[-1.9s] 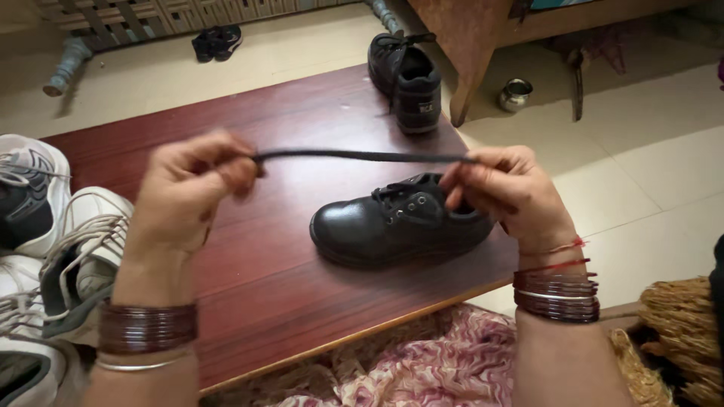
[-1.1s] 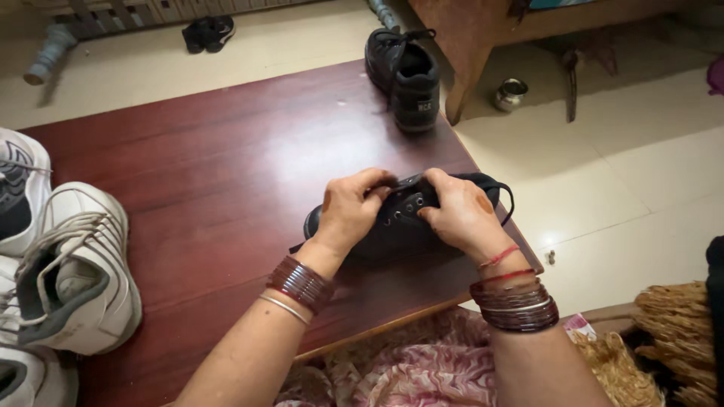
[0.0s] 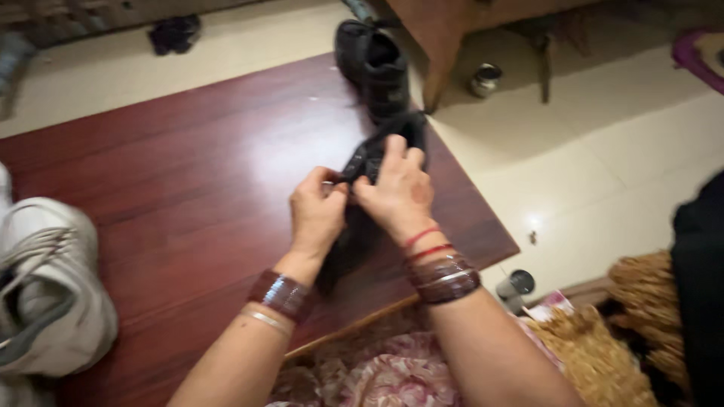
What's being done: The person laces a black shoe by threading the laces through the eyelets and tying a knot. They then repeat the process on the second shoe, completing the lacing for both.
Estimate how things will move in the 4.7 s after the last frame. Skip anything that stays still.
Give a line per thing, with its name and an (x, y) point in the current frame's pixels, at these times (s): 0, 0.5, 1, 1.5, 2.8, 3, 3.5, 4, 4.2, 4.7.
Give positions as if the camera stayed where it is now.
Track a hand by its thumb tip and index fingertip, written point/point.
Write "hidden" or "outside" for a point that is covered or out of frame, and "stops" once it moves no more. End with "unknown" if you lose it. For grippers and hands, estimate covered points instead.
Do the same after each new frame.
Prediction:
black leather shoe: (364, 203) (334, 196) (327, 199) (325, 200) (317, 202) stops
black shoelace: (343, 187) (326, 182) (333, 185) (332, 171) (328, 174) (328, 174) (334, 170) (330, 173) (331, 172) (340, 183)
left hand: (341, 183)/(343, 181) (324, 182)/(323, 181) (313, 167)/(309, 162) (320, 168)/(313, 168) (320, 167)/(319, 164) (320, 168)/(320, 163) (321, 165)/(321, 166) (316, 174)/(316, 174) (322, 169)/(318, 169) (316, 177)/(307, 165)
right hand: (361, 178)/(389, 141) (335, 174)/(344, 156) (344, 161)/(340, 149) (344, 162)/(339, 155) (335, 176)/(330, 157) (324, 190)/(333, 162) (342, 179)/(336, 165) (333, 184)/(331, 166) (334, 170)/(332, 165) (355, 145)/(352, 148)

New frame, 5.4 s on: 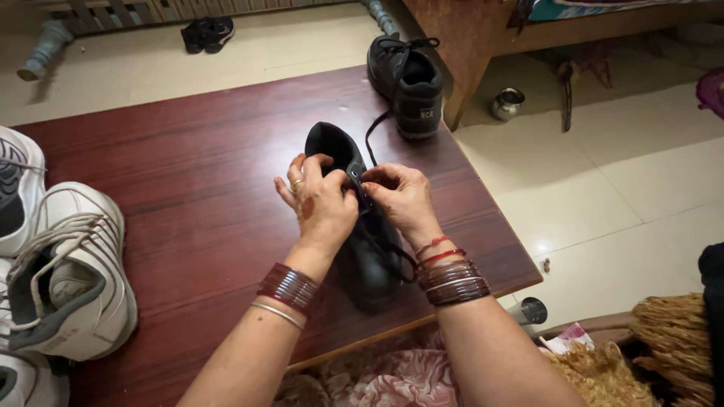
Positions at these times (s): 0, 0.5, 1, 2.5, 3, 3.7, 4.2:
black shoelace: (366, 190) (367, 192) (425, 161) (389, 180) (378, 179) (325, 189) (351, 203)
left hand: (351, 191)/(348, 186) (349, 183)/(347, 177) (321, 180)/(331, 172) (327, 186)/(341, 169) (329, 191)/(328, 174) (310, 187)/(317, 180) (351, 235)/(336, 189)
right hand: (367, 185)/(365, 177) (368, 183)/(369, 180) (555, 130)/(548, 134) (419, 171)/(420, 164) (376, 190)/(377, 172) (362, 192)/(349, 146) (365, 198)/(361, 173)

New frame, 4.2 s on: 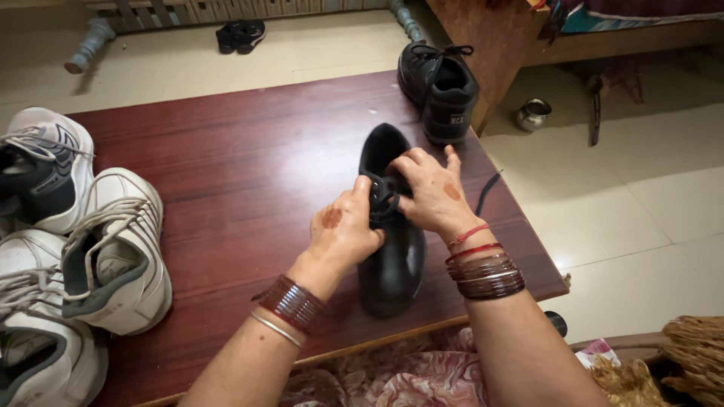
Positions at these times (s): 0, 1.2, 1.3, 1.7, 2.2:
black leather shoe: (391, 220) (389, 239) stops
black shoelace: (381, 200) (322, 152) (305, 162) (281, 157) (393, 192)
left hand: (380, 231)/(366, 186) (201, 125)/(218, 127) (148, 102)/(184, 108) (90, 54)/(120, 29) (381, 190)/(380, 186)
right hand: (394, 197)/(391, 172) (418, 169)/(414, 179) (416, 175)/(408, 179) (407, 190)/(403, 179) (410, 192)/(404, 188)

